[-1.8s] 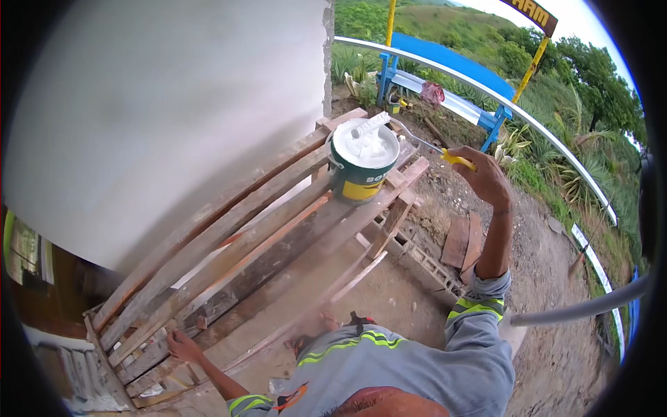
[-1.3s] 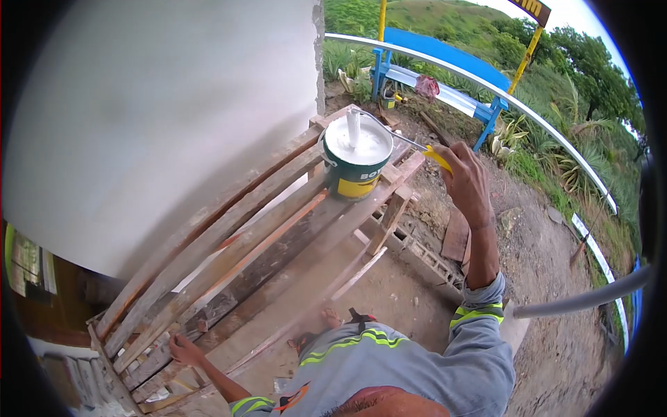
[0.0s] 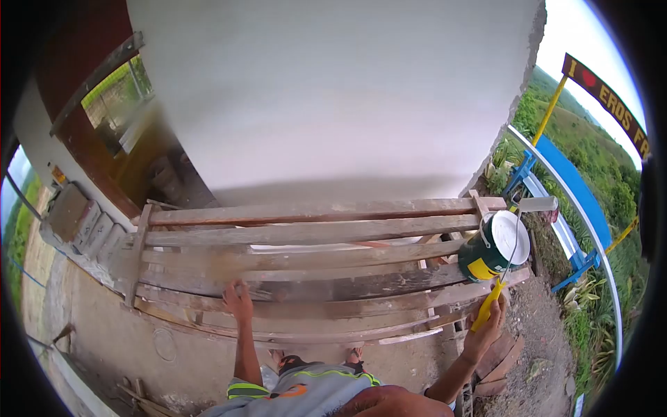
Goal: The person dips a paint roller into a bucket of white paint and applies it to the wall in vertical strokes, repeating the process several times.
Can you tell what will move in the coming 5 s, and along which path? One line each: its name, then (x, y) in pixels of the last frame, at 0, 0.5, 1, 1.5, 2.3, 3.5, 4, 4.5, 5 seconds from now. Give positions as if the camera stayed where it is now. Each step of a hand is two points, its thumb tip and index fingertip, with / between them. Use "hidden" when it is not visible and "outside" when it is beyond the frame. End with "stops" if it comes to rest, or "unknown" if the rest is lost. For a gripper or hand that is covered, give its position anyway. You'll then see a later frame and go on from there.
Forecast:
small paint roller with yellow handle: (511, 259) (178, 89) (172, 96) (199, 155) (153, 56) (145, 90) (186, 172) (169, 129) (181, 164)
left hand: (241, 284)/(236, 281) (144, 241)/(141, 236) (140, 239)/(134, 235) stops
right hand: (495, 300)/(491, 288) (175, 119)/(187, 105) (172, 128)/(178, 114) (195, 188)/(202, 177) (153, 85)/(163, 71) (146, 121)/(153, 107) (182, 201)/(190, 189) (168, 162)/(174, 148) (178, 194)/(184, 182)

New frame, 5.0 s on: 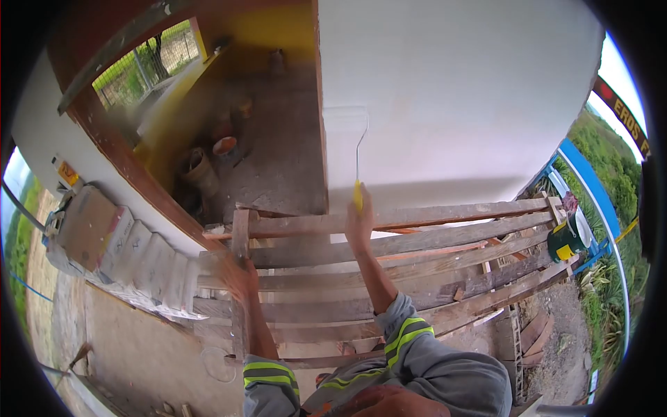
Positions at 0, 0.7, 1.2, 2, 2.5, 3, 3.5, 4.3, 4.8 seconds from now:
small paint roller with yellow handle: (357, 158) (358, 172) (364, 39) (392, 7) (391, 1) outside (418, 135) (425, 120) (426, 137)
right hand: (353, 199)/(362, 183) (353, 210)/(361, 195) (354, 90)/(368, 71) (385, 50)/(397, 34) (381, 40)/(394, 25) (400, 4)/outside (416, 173)/(424, 158) (420, 163)/(428, 148) (422, 172)/(430, 159)

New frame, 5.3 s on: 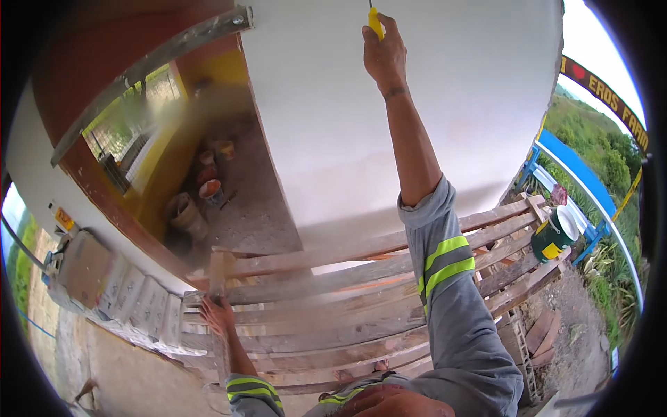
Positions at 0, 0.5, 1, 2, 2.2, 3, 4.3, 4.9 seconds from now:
small paint roller with yellow handle: (372, 13) (352, 182) (338, 169) (350, 180) (350, 181) (425, 165) (444, 157) (444, 161)
right hand: (367, 35)/(377, 23) (353, 219)/(361, 203) (337, 209)/(346, 193) (334, 200)/(336, 196) (330, 197)/(332, 196) (412, 172)/(410, 173) (427, 165)/(423, 167) (429, 166)/(425, 167)

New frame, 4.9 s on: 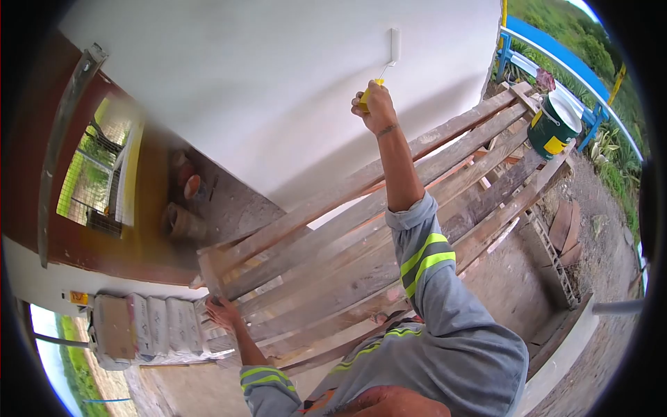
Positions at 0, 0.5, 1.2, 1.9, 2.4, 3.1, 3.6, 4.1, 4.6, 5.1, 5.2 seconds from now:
small paint roller with yellow handle: (385, 71) (237, 173) (326, 149) (388, 62) (399, 29) (414, 71) (415, 70) outside (454, 112) (535, 176) (556, 178)
left hand: (220, 297)/(211, 297) (220, 298)/(210, 297) (219, 298)/(211, 298) (265, 371)/(256, 373) (337, 371)/(333, 372) (361, 367)/(360, 368) (364, 353)/(365, 354) (372, 349)/(374, 349) (381, 363)/(384, 360) (417, 336)/(414, 339) (424, 335)/(420, 340)
right hand: (368, 83)/(365, 86) (222, 210)/(227, 206) (336, 190)/(342, 171) (402, 98)/(403, 83) (412, 64)/(412, 52) (427, 100)/(429, 86) (425, 98)/(428, 83) (419, 19)/(421, 8) (463, 148)/(461, 143) (540, 215)/(535, 217) (555, 218)/(549, 220)

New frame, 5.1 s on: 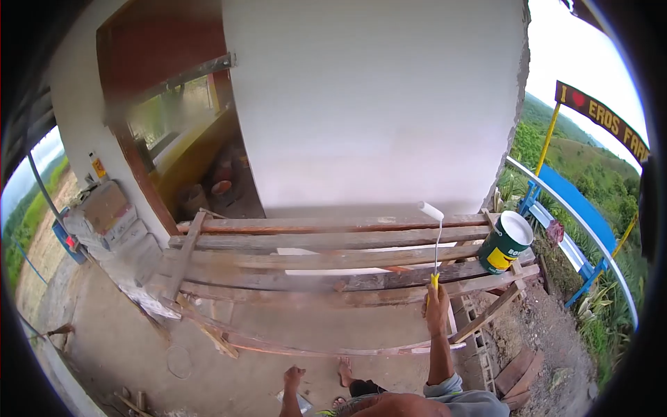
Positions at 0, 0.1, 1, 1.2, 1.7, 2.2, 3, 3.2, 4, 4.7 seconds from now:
small paint roller with yellow handle: (437, 250) (455, 255) (567, 232) (558, 226) (550, 230) (554, 229) (549, 231) (543, 226) (560, 220) (558, 225)
left hand: (303, 369)/(299, 372) (308, 371)/(303, 374) (395, 286)/(390, 286) (387, 280)/(380, 282) stops
right hand: (434, 285)/(430, 287) (447, 290)/(442, 292) (575, 261)/(577, 250) (575, 250)/(574, 238) (566, 239)/(562, 233) (573, 240)/(569, 234) (570, 241)/(566, 235) (563, 237)/(559, 231) (578, 242)/(576, 233) (573, 251)/(575, 240)

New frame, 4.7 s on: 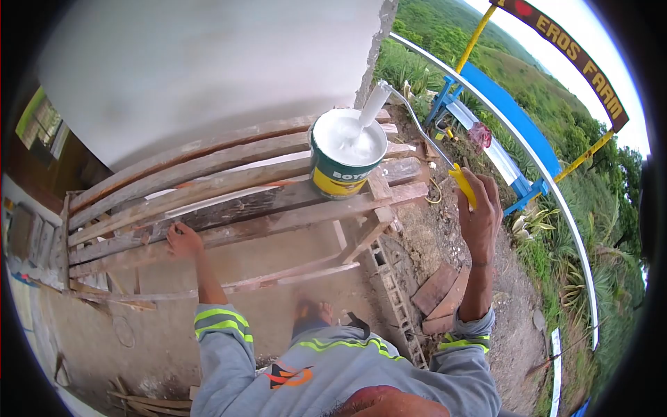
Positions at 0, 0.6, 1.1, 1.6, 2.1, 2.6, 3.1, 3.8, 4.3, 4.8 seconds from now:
small paint roller with yellow handle: (425, 137) (407, 166) (408, 156) (430, 82) (328, 18) (239, 25) (299, 14) (387, 38) (353, 61) (359, 28)
left hand: (177, 223)/(173, 225) (178, 223)/(174, 225) (192, 199)/(193, 202) (214, 240)/(208, 241) (215, 246)/(211, 249) (212, 234)/(212, 242) (214, 227)/(218, 243) stops
right hand: (461, 191)/(465, 172) (425, 211)/(419, 205) (449, 192)/(434, 199) (450, 118)/(435, 113) (360, 35)/(355, 23) (272, 31)/(265, 21) (332, 24)/(326, 14) (399, 63)/(400, 55) (355, 83)/(359, 78) (360, 52)/(364, 47)

